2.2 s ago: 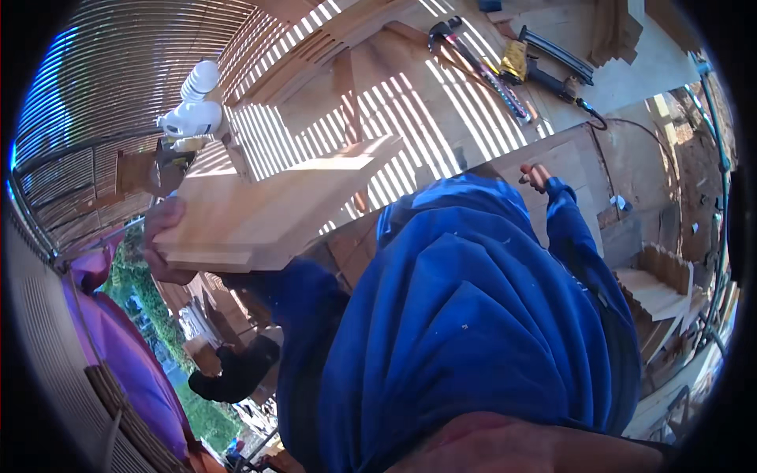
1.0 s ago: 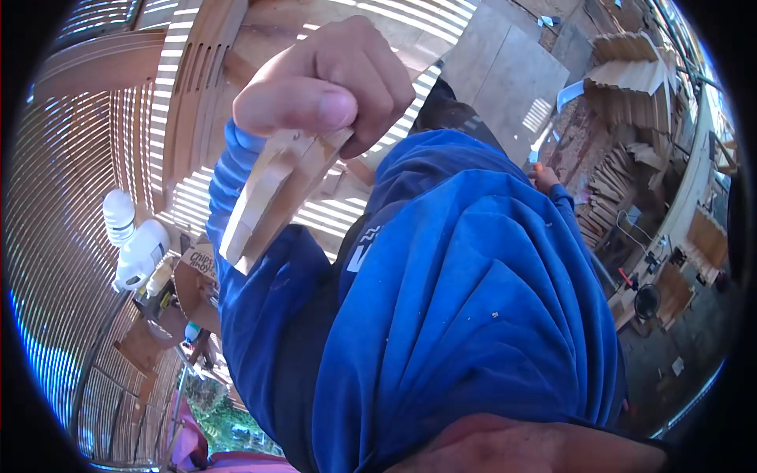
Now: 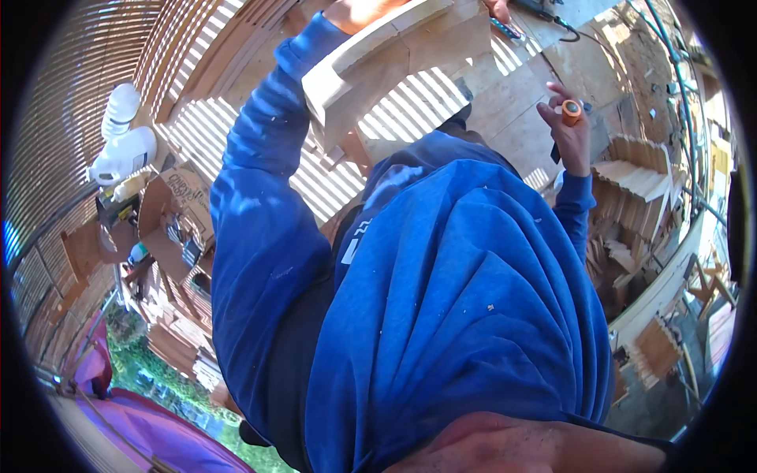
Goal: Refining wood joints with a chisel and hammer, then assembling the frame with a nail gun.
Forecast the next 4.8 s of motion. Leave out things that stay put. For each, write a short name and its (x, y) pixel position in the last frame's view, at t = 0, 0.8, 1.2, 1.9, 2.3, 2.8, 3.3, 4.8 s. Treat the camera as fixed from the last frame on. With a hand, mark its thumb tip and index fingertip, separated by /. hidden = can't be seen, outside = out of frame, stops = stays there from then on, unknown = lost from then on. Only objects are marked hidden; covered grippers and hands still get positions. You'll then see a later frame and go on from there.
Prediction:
angled wooden frame piece: (390, 59) (362, 50) (396, 72) (431, 67) (435, 57) (425, 28) (421, 35) (441, 35)
orange-handled chisel: (568, 121) outside (502, 16) (619, 69) (675, 104) hidden hidden outside
left hand: (387, 7)/(471, 42) (331, 121)/(303, 110) (358, 142)/(329, 99) outside outside (424, 69)/(384, 7) (429, 60)/(390, 44) outside
right hand: (537, 111)/(548, 88) (445, 23)/outside (468, 45)/(455, 20) (622, 37)/outside unknown

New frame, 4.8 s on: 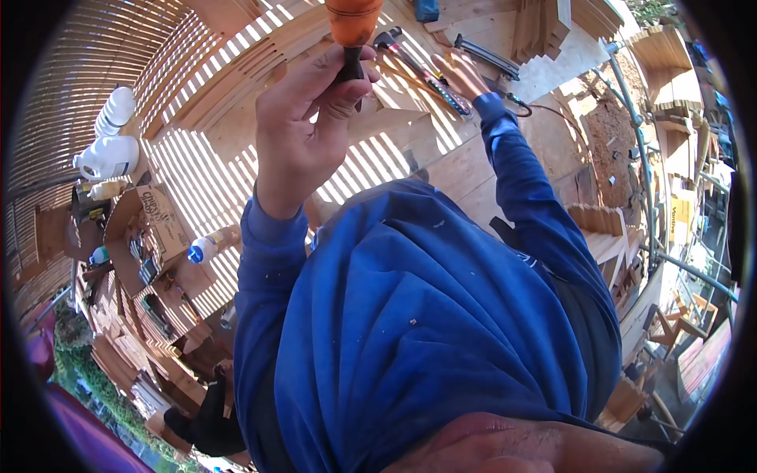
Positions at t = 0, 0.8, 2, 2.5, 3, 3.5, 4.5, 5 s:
angled wooden frame piece: (367, 124) (367, 124) (367, 124) (367, 124) (367, 124) (341, 131) (321, 125) (321, 125)
orange-handled chisel: (352, 41) (370, 45) (373, 42) (242, 58) (242, 60) (223, 67) (436, 9) (454, 34)
claw hammer: (423, 74) (430, 79) (602, 42) (522, 43) (445, 91) (482, 80) (458, 118) (434, 82)
left hand: (355, 86)/(354, 50) (363, 90)/(365, 59) (363, 89)/(366, 51) (295, 61)/(296, 53) (291, 66)/(295, 60) (270, 71)/(267, 63) (437, 31)/(457, 30) (440, 50)/(466, 63)
right hand: (428, 74)/(429, 56) (423, 79)/(429, 80) (593, 96)/outside (522, 71)/(518, 24) (447, 108)/(446, 83) (364, 139)/(341, 118) (435, 105)/(448, 95) (439, 140)/(442, 127)

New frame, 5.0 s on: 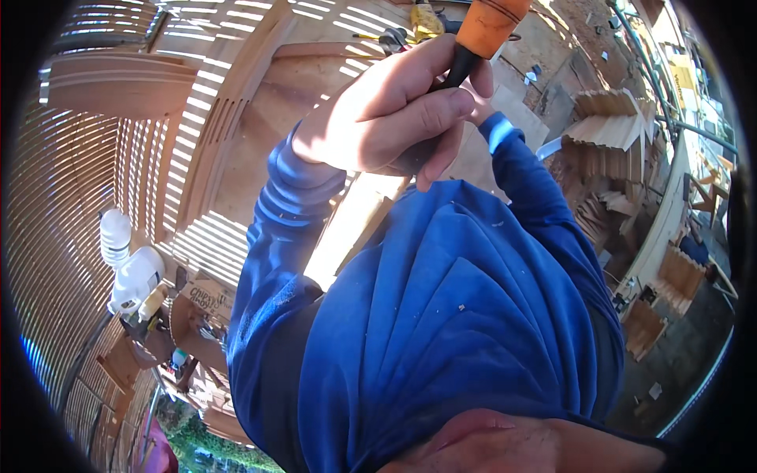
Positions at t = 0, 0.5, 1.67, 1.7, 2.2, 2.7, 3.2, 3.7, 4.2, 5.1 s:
orange-handled chisel: (470, 53) (466, 44) (460, 45) (460, 45) (457, 45) (468, 53) (369, 51) (391, 43) (396, 42) (481, 61)
claw hammer: (408, 47) (521, 144) (523, 149) (523, 150) (525, 148) (594, 140) (640, 119) (658, 119) (673, 124) (691, 128)
left hand: (467, 94)/(494, 87) (461, 91)/(478, 88) (472, 87)/(479, 68) (473, 85)/(480, 69) (472, 84)/(482, 74) (477, 93)/(491, 79) (391, 65)/(405, 65) (420, 65)/(431, 62) (427, 66)/(438, 74) (486, 97)/(499, 83)
right hand: (442, 108)/(441, 95) (497, 155)/(503, 161) (503, 164)/(502, 168) (503, 164)/(502, 168) (506, 163)/(503, 168) (580, 150)/(573, 165) (624, 133)/(617, 150) (640, 145)/(630, 154) (663, 140)/(650, 167) (678, 158)/(662, 159)

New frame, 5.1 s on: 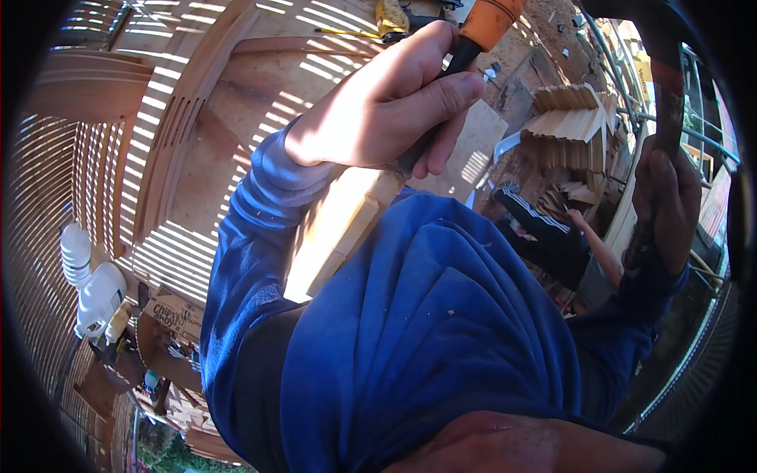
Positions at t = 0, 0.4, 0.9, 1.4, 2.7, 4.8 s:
orange-handled chisel: (470, 47) (474, 50) (485, 61) (483, 54) (480, 62) (459, 50)
claw hammer: (667, 124) (665, 121) (666, 123) (664, 108) (645, 88) hidden
left hand: (476, 82)/(485, 71) (480, 90)/(485, 82) (485, 101)/(488, 89) (483, 94)/(487, 84) (482, 100)/(485, 92) (467, 83)/(476, 50)
right hand: (658, 151)/(641, 152) (657, 149)/(640, 153) (657, 150)/(640, 154) (657, 131)/(643, 141) (636, 101)/(629, 78) unknown

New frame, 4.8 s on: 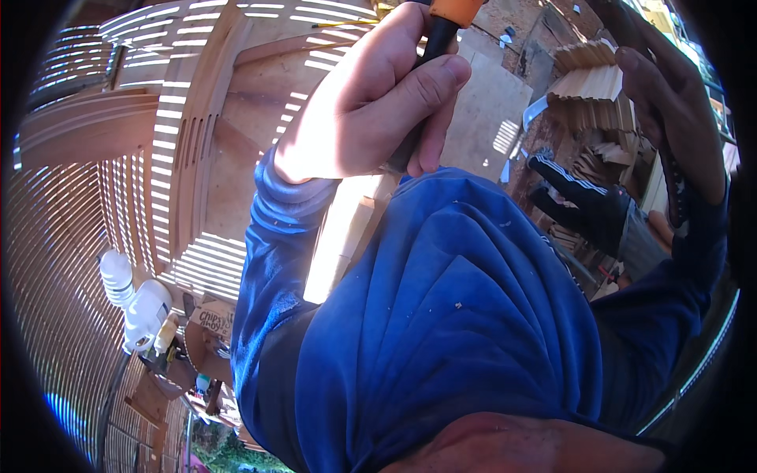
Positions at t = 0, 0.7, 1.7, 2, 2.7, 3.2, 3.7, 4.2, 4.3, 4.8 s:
orange-handled chisel: (445, 26) (454, 28) (454, 45) (461, 45) (461, 52) (448, 49) (453, 59) (467, 71) (453, 49) (455, 54)
claw hammer: hidden (667, 66) (647, 50) (639, 27) (647, 29) (621, 42) (617, 42) (648, 25) (648, 21) (626, 29)
left hand: (457, 61)/(466, 21) (466, 79)/(475, 22) (466, 91)/(466, 63) (469, 99)/(480, 75) (475, 113)/(507, 70) (460, 104)/(466, 99) (467, 124)/(469, 104) (476, 142)/(495, 112) (473, 113)/(492, 91) (467, 120)/(471, 103)

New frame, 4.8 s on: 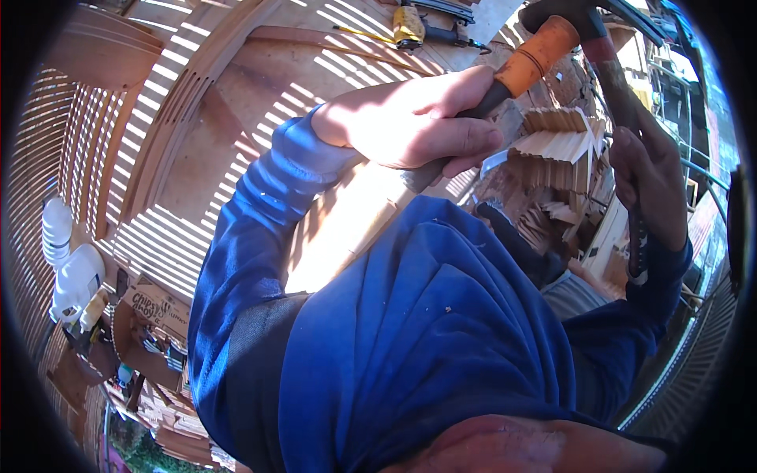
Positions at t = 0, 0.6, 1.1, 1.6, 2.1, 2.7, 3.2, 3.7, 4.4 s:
orange-handled chisel: (502, 89) (509, 80) (509, 91) (505, 99) (498, 104) (504, 113) (496, 113) (503, 108) (492, 110)
claw hammer: (621, 104) (635, 99) (648, 93) (636, 102) (633, 104) (604, 124) (650, 110) (643, 105) (619, 112)
left hand: (502, 141)/(496, 131) (510, 129)/(524, 106) (506, 142)/(520, 119) (503, 152)/(516, 126) (498, 160)/(513, 127) (496, 164)/(509, 128) (493, 163)/(503, 133) (503, 160)/(500, 154) (495, 160)/(509, 146)
right hand: (624, 124)/(615, 93) (633, 124)/(627, 88) (635, 116)/(629, 84) (615, 129)/(608, 94) (614, 128)/(607, 91) (606, 141)/(594, 98) (642, 131)/(641, 95) (643, 127)/(641, 98) (632, 143)/(629, 103)

